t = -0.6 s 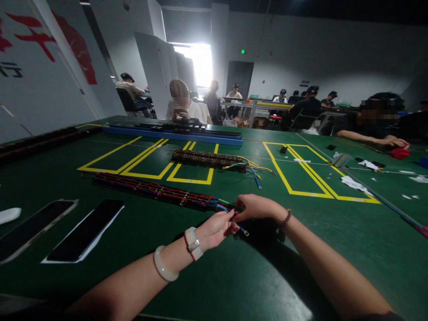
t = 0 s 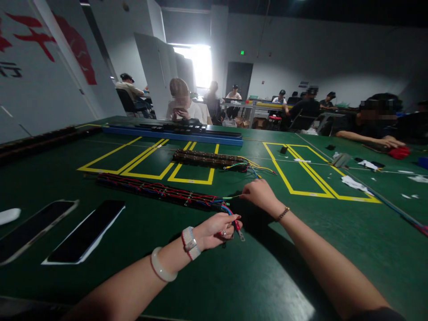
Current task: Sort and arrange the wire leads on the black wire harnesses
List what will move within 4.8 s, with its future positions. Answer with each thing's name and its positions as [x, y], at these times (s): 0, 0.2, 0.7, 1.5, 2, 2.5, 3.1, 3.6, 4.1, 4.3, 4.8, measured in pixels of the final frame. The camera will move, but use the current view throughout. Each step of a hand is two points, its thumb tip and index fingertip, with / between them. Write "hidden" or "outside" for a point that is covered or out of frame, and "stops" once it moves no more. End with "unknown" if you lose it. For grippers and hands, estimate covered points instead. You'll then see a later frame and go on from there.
left hand: [240, 217]/[240, 224] [240, 219]/[237, 223] [239, 217]/[235, 221] [237, 217]/[238, 222] [236, 219]/[239, 223] [238, 218]/[235, 219] [230, 219]/[226, 224] [229, 220]/[224, 221] [231, 216]/[229, 218] [231, 218]/[226, 222] [235, 215]/[230, 223]
right hand: [241, 196]/[245, 196] [239, 193]/[244, 193] [242, 214]/[235, 211] [222, 186]/[225, 188] [209, 195]/[212, 191] [241, 202]/[239, 201] [242, 204]/[240, 204] [241, 203]/[240, 204] [216, 198]/[213, 184] [236, 184]/[236, 176] [246, 209]/[240, 199]

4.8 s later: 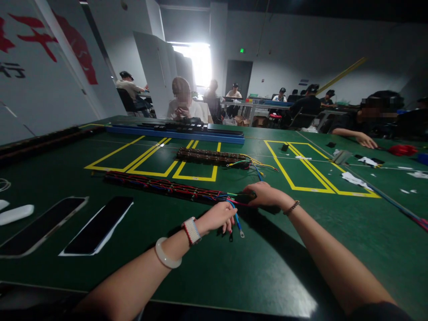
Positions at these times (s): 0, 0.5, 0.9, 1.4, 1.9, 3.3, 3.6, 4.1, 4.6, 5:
left hand: [240, 209]/[235, 217] [242, 212]/[240, 217] [243, 215]/[241, 221] [244, 213]/[244, 218] [244, 213]/[243, 223] [240, 215]/[239, 217] stops
right hand: [250, 204]/[243, 194] [248, 208]/[247, 206] [242, 214]/[243, 215] [239, 219]/[243, 210] [244, 199]/[246, 199] [239, 208]/[231, 210] [242, 209]/[235, 208] [240, 209]/[238, 208] [225, 185]/[227, 186] [218, 181]/[220, 182]

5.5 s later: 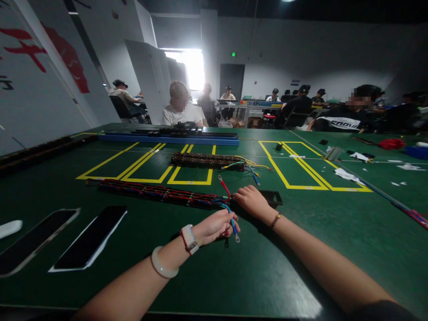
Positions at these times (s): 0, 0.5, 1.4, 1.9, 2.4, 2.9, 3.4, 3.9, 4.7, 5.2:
left hand: [236, 213]/[235, 218] [232, 216]/[227, 222] [232, 209]/[231, 217] [233, 212]/[237, 217] [235, 214]/[239, 216] [239, 217]/[233, 221] [239, 217]/[236, 222] [239, 221]/[241, 225] [238, 222]/[237, 224] [238, 217]/[236, 221]
right hand: [235, 199]/[236, 198] [234, 200]/[235, 200] [223, 198]/[222, 182] [246, 199]/[239, 189] [245, 208]/[243, 202] [240, 219]/[241, 216] [236, 216]/[238, 208] [243, 191]/[247, 192] [243, 223]/[235, 218] [230, 191]/[235, 193]

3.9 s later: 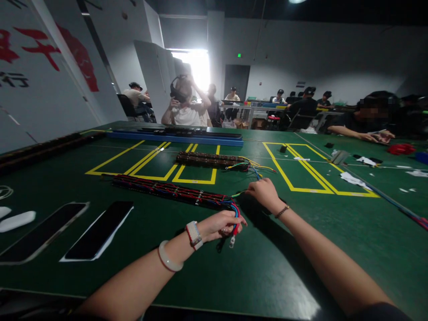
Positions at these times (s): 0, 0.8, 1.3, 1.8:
right hand: [247, 192]/[251, 193] [247, 223]/[238, 218] [234, 191]/[239, 193] [222, 193]/[225, 192]

